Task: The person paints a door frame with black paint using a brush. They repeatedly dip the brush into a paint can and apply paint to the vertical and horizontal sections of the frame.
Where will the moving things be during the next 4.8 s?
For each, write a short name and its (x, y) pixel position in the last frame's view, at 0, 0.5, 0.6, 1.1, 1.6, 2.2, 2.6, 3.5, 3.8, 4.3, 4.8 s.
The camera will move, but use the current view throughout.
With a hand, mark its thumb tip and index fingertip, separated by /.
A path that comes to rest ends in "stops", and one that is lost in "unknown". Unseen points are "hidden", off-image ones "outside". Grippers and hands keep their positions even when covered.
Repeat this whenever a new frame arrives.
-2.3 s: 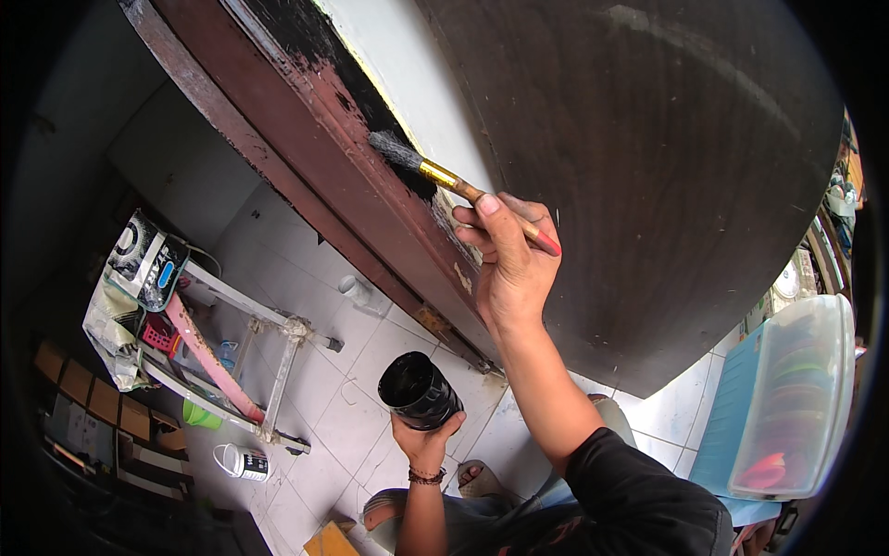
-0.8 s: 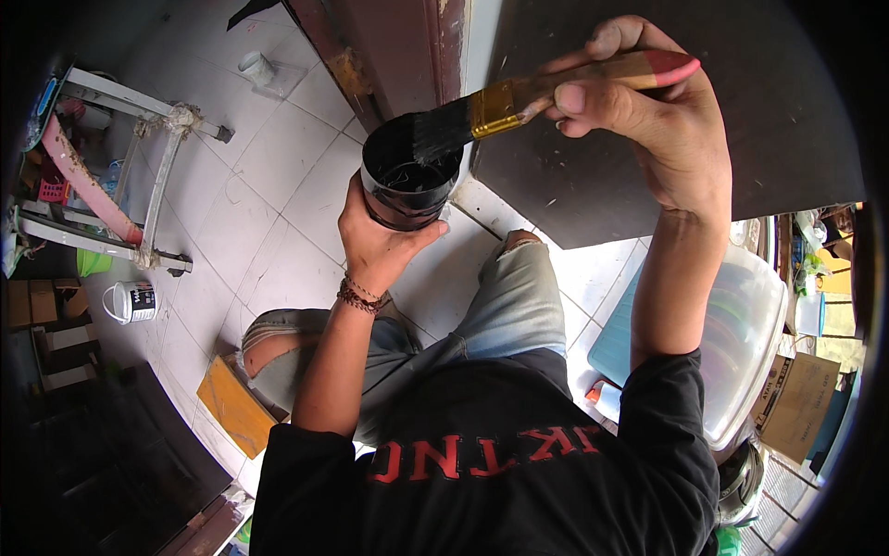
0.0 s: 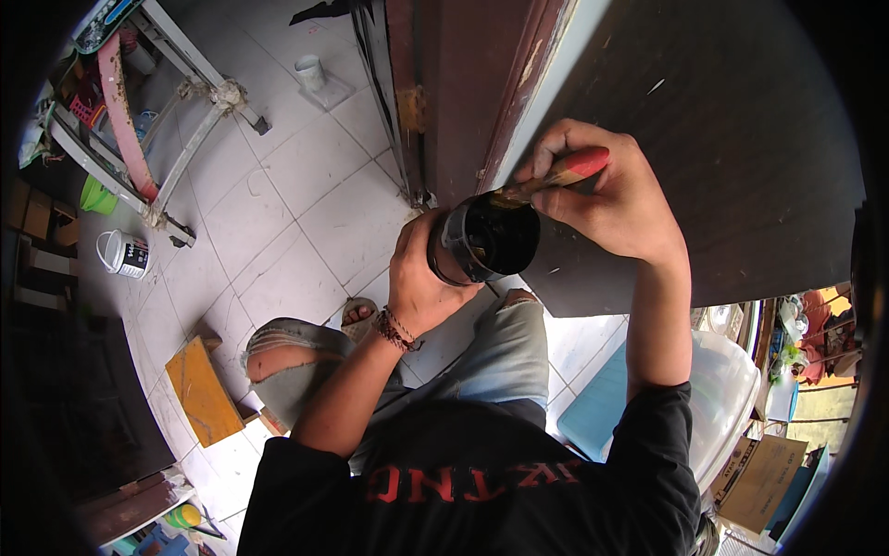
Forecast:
paintbrush with red-tipped wooden handle: (535, 185) (547, 195) (556, 201) (529, 220) (555, 184) (608, 165) (635, 62) (643, 70) (638, 93) (626, 87) (606, 75)
black paint can: (482, 240) (477, 228) (474, 227) (474, 229) (461, 214) (450, 212) (441, 205) (437, 202) stops
left hand: (476, 276)/(442, 209) (470, 266)/(433, 201) (466, 263)/(429, 201) (457, 255)/(426, 194) (457, 253)/(415, 193) (462, 264)/(418, 200) (464, 258)/(420, 197) stops
right hand: (549, 198)/(546, 177) (555, 208)/(566, 184) (554, 214)/(572, 185) (526, 232)/(531, 192) (554, 168)/(587, 160) (639, 149)/(631, 151) (633, 59)/(634, 36) (660, 70)/(653, 57) (648, 105)/(645, 83) (630, 90)/(629, 79) (605, 79)/(616, 68)

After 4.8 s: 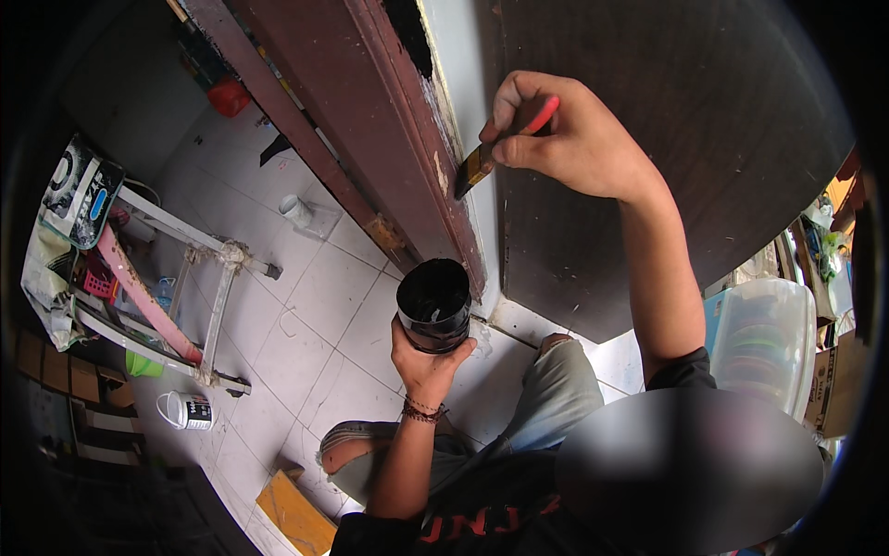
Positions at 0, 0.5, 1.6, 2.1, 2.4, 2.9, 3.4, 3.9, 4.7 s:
paintbrush with red-tipped wooden handle: (503, 147) (522, 135) (542, 221) (479, 226) (513, 243) (478, 223) (487, 237) (485, 217) (488, 220)
black paint can: (433, 306) (432, 306) (419, 304) (369, 293) (346, 299) (350, 327) (350, 325) (355, 321) (360, 319)
left hand: (471, 341)/(415, 304) (472, 341)/(416, 305) (466, 337)/(408, 301) (418, 319)/(366, 289) (393, 324)/(353, 290) (385, 349)/(361, 319) (386, 347)/(354, 314) (391, 342)/(366, 315) (392, 341)/(365, 308)
right hand: (504, 152)/(507, 134) (523, 141)/(537, 114) (543, 243)/(549, 237) (473, 255)/(475, 246) (505, 279)/(515, 279) (469, 255)/(478, 262) (480, 279)/(485, 271) (484, 258)/(489, 257) (483, 271)/(490, 260)

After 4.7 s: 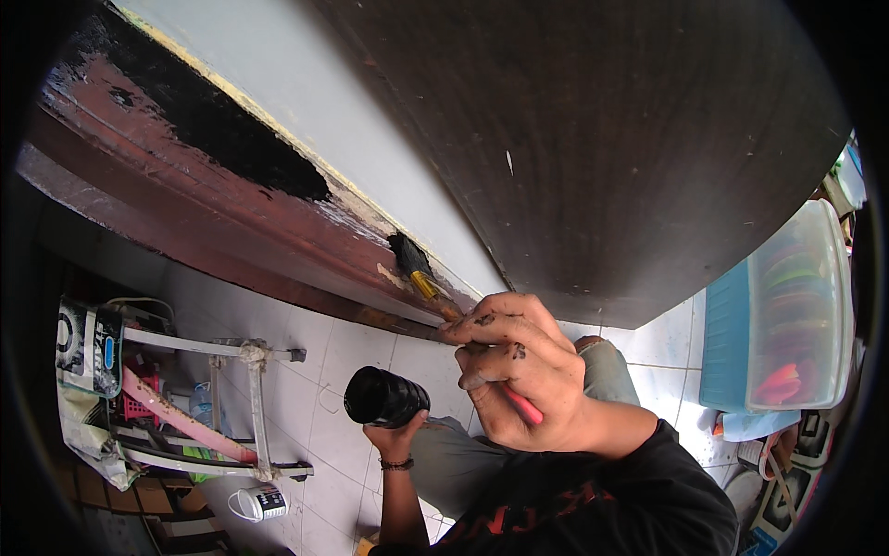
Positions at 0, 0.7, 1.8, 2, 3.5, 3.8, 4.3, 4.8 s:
paintbrush with red-tipped wooden handle: (457, 320) (469, 318) (467, 334) (435, 326) (365, 237) (477, 254) (400, 266) (348, 163)
black paint can: (385, 399) (373, 389) (386, 396) (388, 395) (391, 384) stops
left hand: (422, 412)/(386, 386) (390, 390)/(387, 372) (425, 410)/(392, 388) (425, 406)/(389, 385) stops
right hand: (470, 372)/(470, 373) (472, 374)/(485, 381) (472, 373)/(474, 379) (441, 365)/(444, 380) (393, 303)/(437, 325) (499, 320)/(539, 337) (432, 295)/(434, 306) (403, 234)/(428, 235)

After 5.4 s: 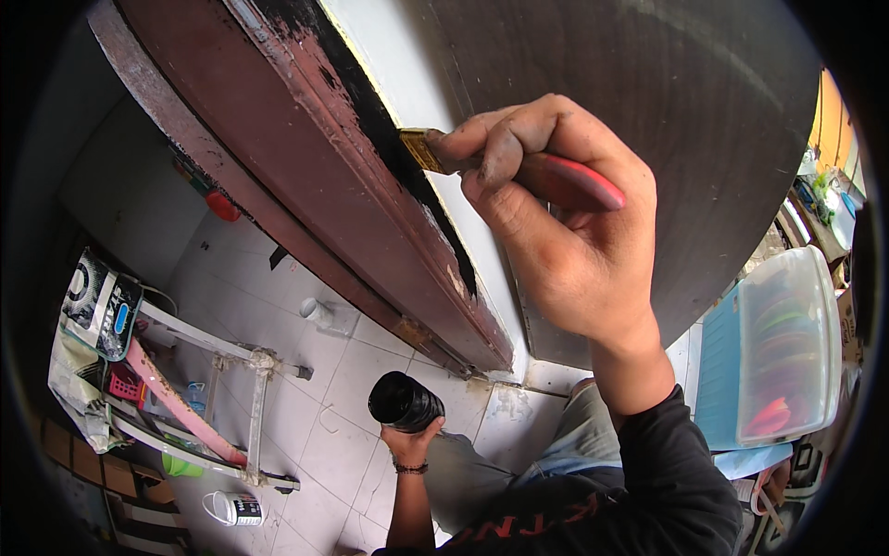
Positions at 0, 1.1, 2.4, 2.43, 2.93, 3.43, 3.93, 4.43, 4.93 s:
paintbrush with red-tipped wooden handle: (479, 160) (521, 278) (527, 269) (524, 255) (532, 333) (513, 315) (506, 301) (548, 342) (512, 299)
right hand: (487, 184)/(493, 180) (530, 314)/(547, 319) (545, 301)/(558, 299) (540, 289)/(556, 287) (539, 348)/(545, 347) (534, 321)/(544, 314) (529, 308)/(536, 302) (561, 339)/(566, 338) (512, 294)/(509, 289)

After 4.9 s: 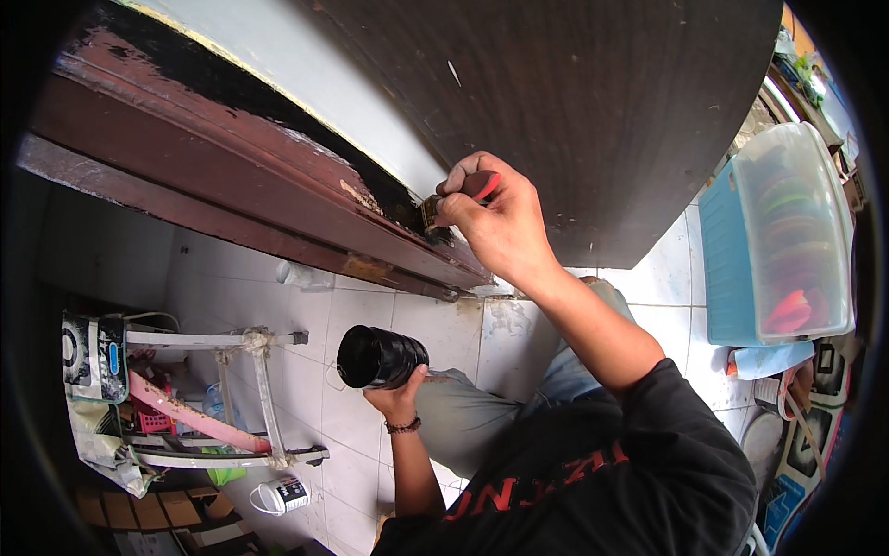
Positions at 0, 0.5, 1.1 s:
paintbrush with red-tipped wooden handle: (451, 203) (515, 244) (472, 252)
right hand: (449, 196)/(446, 192) (520, 254)/(519, 245) (479, 273)/(478, 269)

